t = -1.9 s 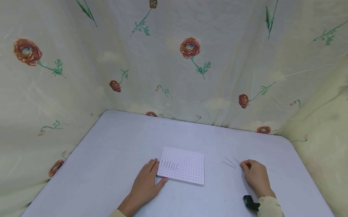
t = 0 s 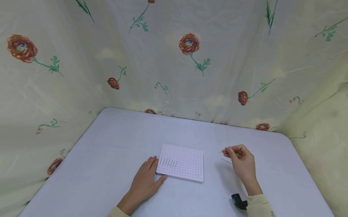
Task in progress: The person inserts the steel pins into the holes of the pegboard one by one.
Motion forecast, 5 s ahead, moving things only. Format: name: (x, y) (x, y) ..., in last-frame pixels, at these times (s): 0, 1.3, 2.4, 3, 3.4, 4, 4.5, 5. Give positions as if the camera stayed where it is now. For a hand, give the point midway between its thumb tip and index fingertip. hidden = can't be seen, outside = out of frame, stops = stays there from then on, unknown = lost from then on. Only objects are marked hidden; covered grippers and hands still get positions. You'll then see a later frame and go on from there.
thin steel pin: (222, 152) (183, 162) (177, 164) stops
right hand: (228, 146) (188, 155) (181, 161) (185, 160) (205, 153) (228, 152) (232, 158) (231, 159)

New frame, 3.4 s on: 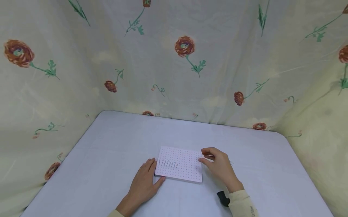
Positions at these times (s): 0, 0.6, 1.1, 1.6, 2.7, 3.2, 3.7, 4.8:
thin steel pin: (225, 161) (225, 161) (225, 161) (225, 161) (224, 162) (224, 157) (217, 156) (199, 157)
right hand: (202, 153) (226, 152) (229, 158) (229, 159) (228, 160) (227, 156) (222, 152) (206, 151)

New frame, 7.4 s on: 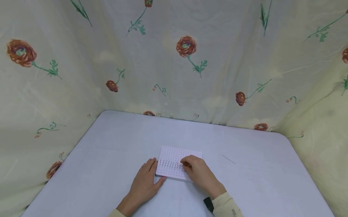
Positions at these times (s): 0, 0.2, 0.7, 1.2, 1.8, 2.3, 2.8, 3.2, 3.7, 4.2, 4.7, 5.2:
right hand: (186, 161) (194, 157) (225, 148) (236, 151) (236, 154) (233, 155) (232, 157) (232, 158) (230, 153) (231, 152) (232, 152) (233, 149)

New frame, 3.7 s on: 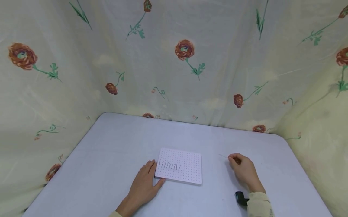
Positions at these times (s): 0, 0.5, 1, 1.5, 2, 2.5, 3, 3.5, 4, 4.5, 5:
thin steel pin: (223, 156) (225, 157) (224, 158) (226, 159) (215, 157) (201, 158) (188, 162) (183, 164) (180, 166) stops
right hand: (229, 154) (230, 153) (231, 153) (232, 150) (220, 149) (205, 151) (192, 156) (187, 159) (184, 163) stops

